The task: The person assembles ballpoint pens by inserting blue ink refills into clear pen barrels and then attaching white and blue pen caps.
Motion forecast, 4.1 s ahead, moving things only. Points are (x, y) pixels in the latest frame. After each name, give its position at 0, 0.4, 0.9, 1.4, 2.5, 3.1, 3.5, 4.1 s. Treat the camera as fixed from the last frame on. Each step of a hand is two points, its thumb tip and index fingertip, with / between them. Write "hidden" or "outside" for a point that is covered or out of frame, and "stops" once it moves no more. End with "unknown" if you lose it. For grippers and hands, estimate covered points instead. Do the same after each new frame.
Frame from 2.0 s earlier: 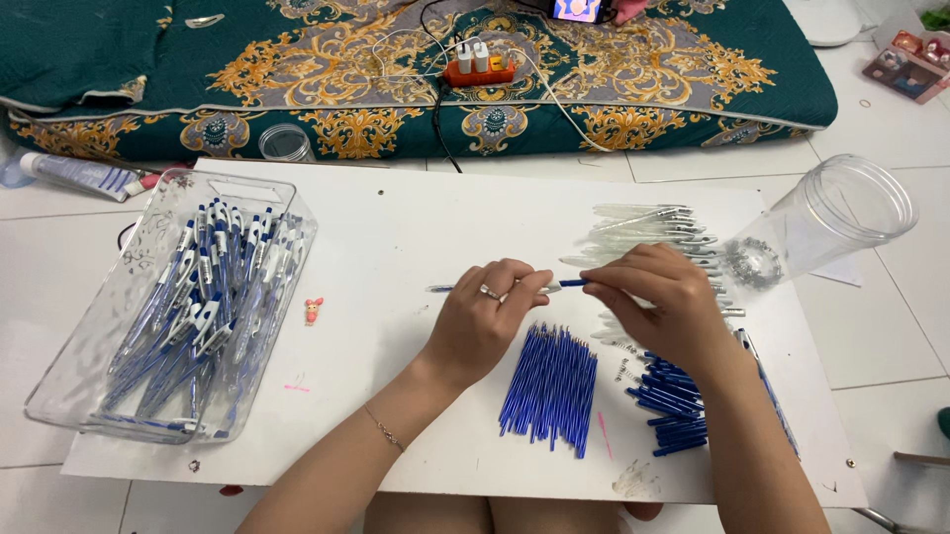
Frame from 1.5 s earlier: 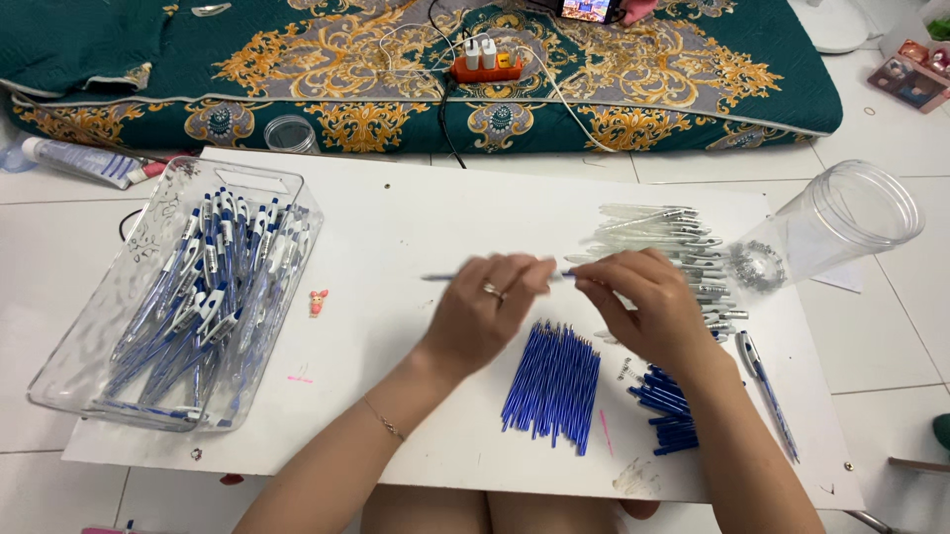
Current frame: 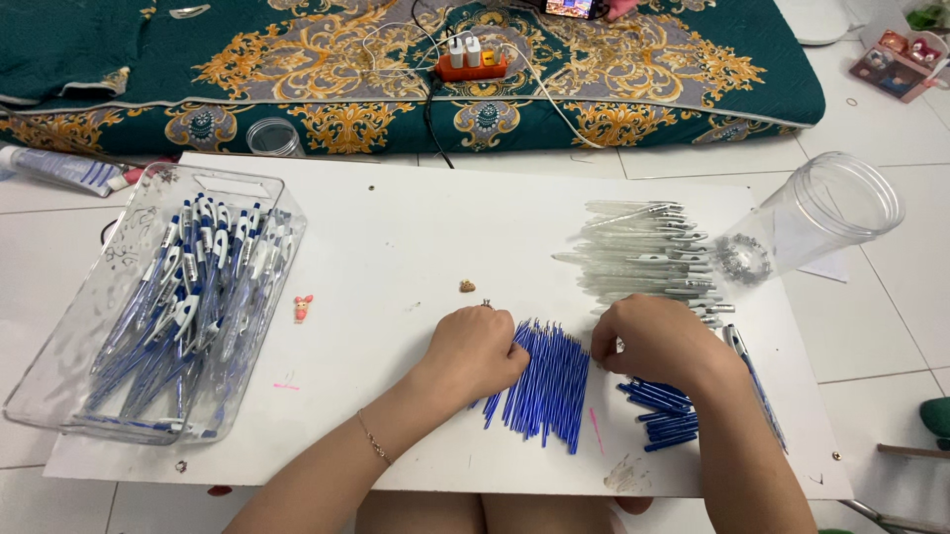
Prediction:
blue ink refill: hidden (525, 311) (542, 313) (542, 313) (536, 277) (547, 290) (547, 283) (545, 291)
left hand: (508, 348)/(494, 357) (517, 322)/(509, 329) (530, 318)/(524, 326) (532, 321)/(525, 325) (522, 292)/(528, 262) (515, 306)/(528, 303) (526, 298)/(528, 294) (535, 300)/(537, 294)
right hand: (613, 364)/(601, 364) (601, 291)/(588, 288) (573, 285)/(564, 293) (564, 289)/(557, 298) (603, 254)/(598, 237) (576, 265)/(580, 257) (672, 221)/(670, 216) (662, 224)/(660, 215)

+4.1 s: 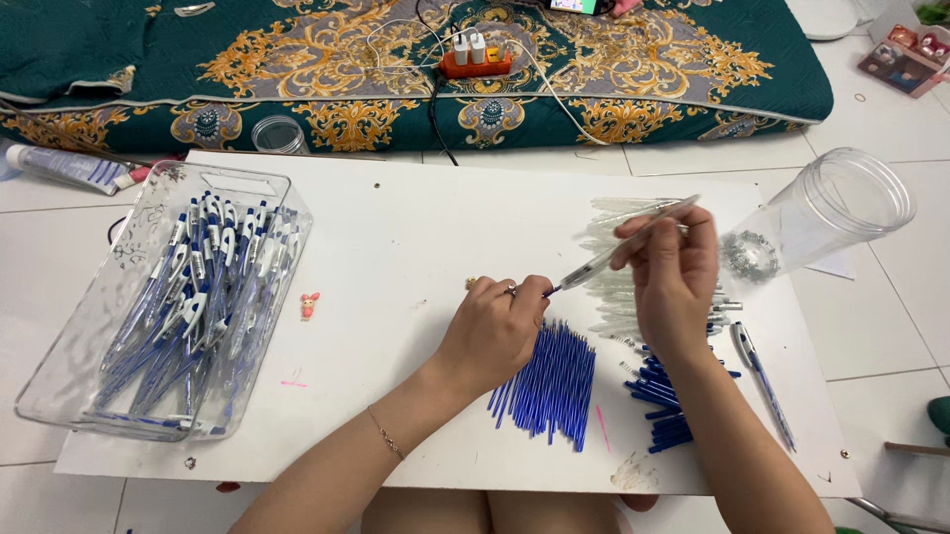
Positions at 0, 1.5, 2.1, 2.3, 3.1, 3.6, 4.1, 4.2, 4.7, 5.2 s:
clear pen barrel with white clip: (628, 243) (540, 313) (545, 305) (545, 301) (529, 301) (521, 297) (521, 298) (521, 297) (526, 296) (255, 243)
blue pen cap: hidden hidden (580, 319) (588, 295) (591, 291) (575, 285) hidden hidden hidden hidden
left hand: (541, 300)/(543, 293) (557, 319)/(565, 300) (551, 312)/(554, 297) (557, 308)/(558, 292) (558, 304)/(553, 293) (555, 300)/(546, 290) (553, 298)/(546, 287) (553, 298)/(544, 287) (554, 299)/(550, 286) (236, 281)/(240, 249)
right hand: (670, 223)/(667, 214) (646, 395)/(638, 385) (587, 325)/(577, 324) (594, 295)/(581, 286) (589, 283)/(573, 279) (585, 278)/(576, 278) (561, 282)/(559, 282) (562, 284)/(560, 283) (565, 279)/(561, 277) (694, 282)/(704, 239)

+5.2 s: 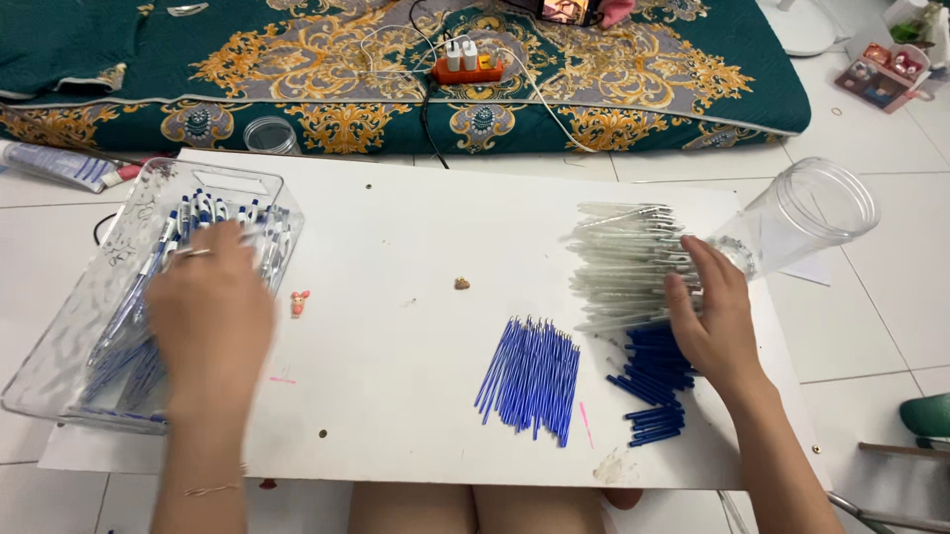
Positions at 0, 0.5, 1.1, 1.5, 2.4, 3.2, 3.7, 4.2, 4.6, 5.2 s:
blue ink refill: hidden hidden hidden hidden hidden hidden hidden (543, 287) (551, 282) (545, 263)
pile of clear pen barrels: (632, 264) (632, 264) (677, 267) (681, 270) (673, 264) (643, 244) stops
left hand: (229, 274)/(234, 243) (208, 280)/(204, 248) (661, 324)/(673, 239) (626, 291)/(653, 229) (586, 274)/(606, 231) (487, 346)/(487, 350) (520, 323)/(508, 328) (539, 299)/(541, 299) (541, 291)/(548, 288) (538, 269)/(544, 271)
right hand: (672, 279)/(682, 240) (819, 307)/(798, 292) (746, 359)/(747, 348) (738, 358)/(743, 346) (755, 353)/(757, 345) (599, 323)/(604, 326) (581, 258)/(581, 247) (565, 269)/(564, 260) (563, 273)/(562, 262) (563, 291)/(555, 272)

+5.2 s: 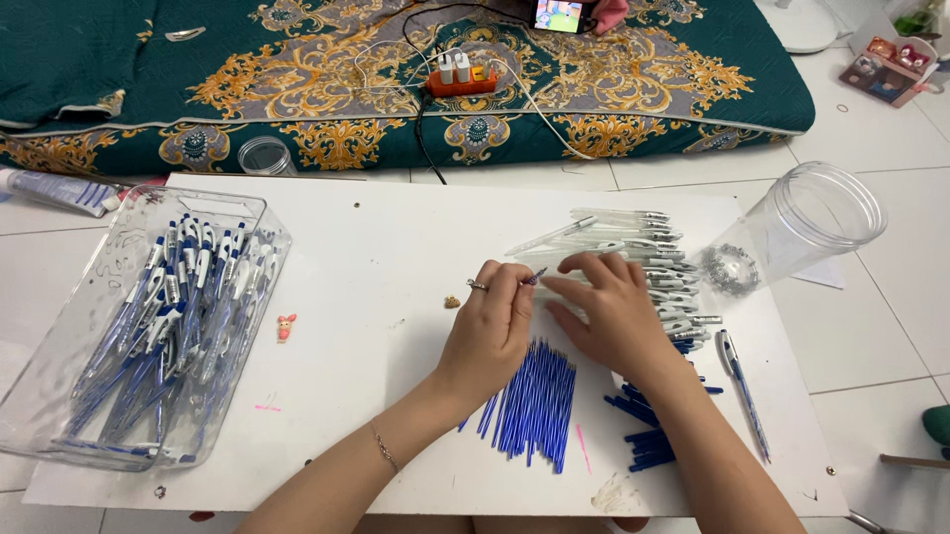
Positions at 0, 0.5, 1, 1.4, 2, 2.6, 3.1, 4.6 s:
blue ink refill: (531, 279) (535, 287) (543, 289) (549, 295) (543, 311) hidden hidden hidden
clear pen barrel with white clip: hidden hidden hidden (643, 250) (603, 262) (516, 252) (511, 265) (504, 304)
left hand: (524, 285)/(531, 286) (526, 287)/(531, 297) (529, 295)/(536, 307) (537, 303)/(541, 314) (537, 315)/(542, 294) (512, 280)/(536, 246) (520, 272)/(527, 246) (546, 307)/(553, 297)
right hand: (555, 305)/(546, 285) (539, 309)/(542, 297) (593, 254)/(585, 249) (664, 246)/(655, 240) (619, 253)/(626, 235) (619, 415)/(621, 401) (617, 402)/(619, 402) (570, 302)/(559, 300)

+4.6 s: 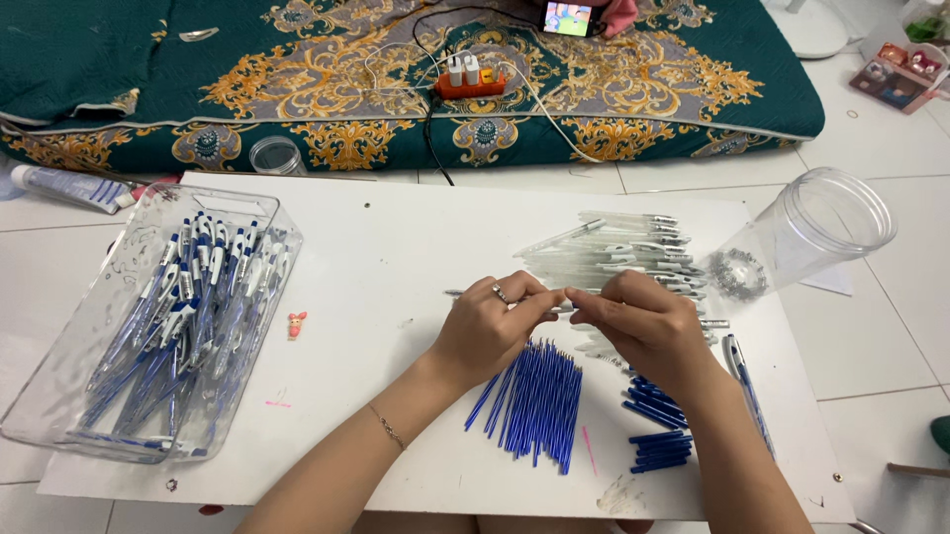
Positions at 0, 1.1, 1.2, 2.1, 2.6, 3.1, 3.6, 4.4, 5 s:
clear pen barrel with white clip: (512, 301) (497, 286) (494, 280) (505, 292) (510, 291) (220, 203) (197, 296) stops
blue ink refill: hidden hidden hidden hidden hidden hidden hidden (512, 341) (544, 316)
left hand: (554, 305)/(562, 294) (540, 299)/(533, 261) (532, 291)/(521, 256) (545, 300)/(537, 274) (549, 306)/(534, 271) (246, 210)/(230, 194) (390, 238)/(376, 240) (499, 366)/(484, 378) (534, 334)/(526, 344)
right hand: (578, 300)/(567, 298) (557, 309)/(564, 274) (580, 291)/(577, 277) (568, 300)/(567, 295) (569, 303)/(570, 296) (605, 306)/(598, 311) (623, 363)/(607, 360) (593, 339)/(610, 337) (574, 285)/(572, 270)

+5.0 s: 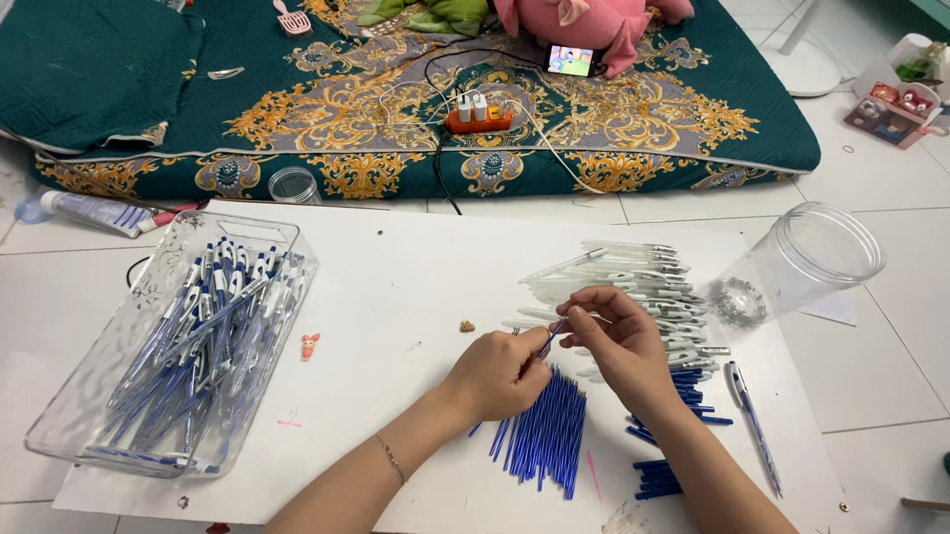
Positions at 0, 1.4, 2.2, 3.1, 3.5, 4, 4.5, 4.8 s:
blue ink refill: (546, 343) (593, 306) (619, 276) (634, 283) (670, 286) hidden hidden hidden
clear pen barrel with white clip: hidden hidden (542, 278) (551, 286) (564, 298) (538, 277) (549, 280) (553, 280)
left hand: (536, 361)/(528, 371) (544, 336)/(539, 323) (472, 284)/(483, 294) (477, 287)/(486, 301) (520, 307)/(536, 300) (523, 306)/(531, 307) (528, 319)/(530, 313) (528, 320)/(532, 315)
right hand: (574, 312)/(573, 299) (591, 313)/(590, 304) (644, 274)/(634, 275) (656, 277)/(624, 282) (645, 299)/(621, 288) (620, 355)/(624, 360) (649, 448)/(641, 441) (653, 445)/(645, 442)

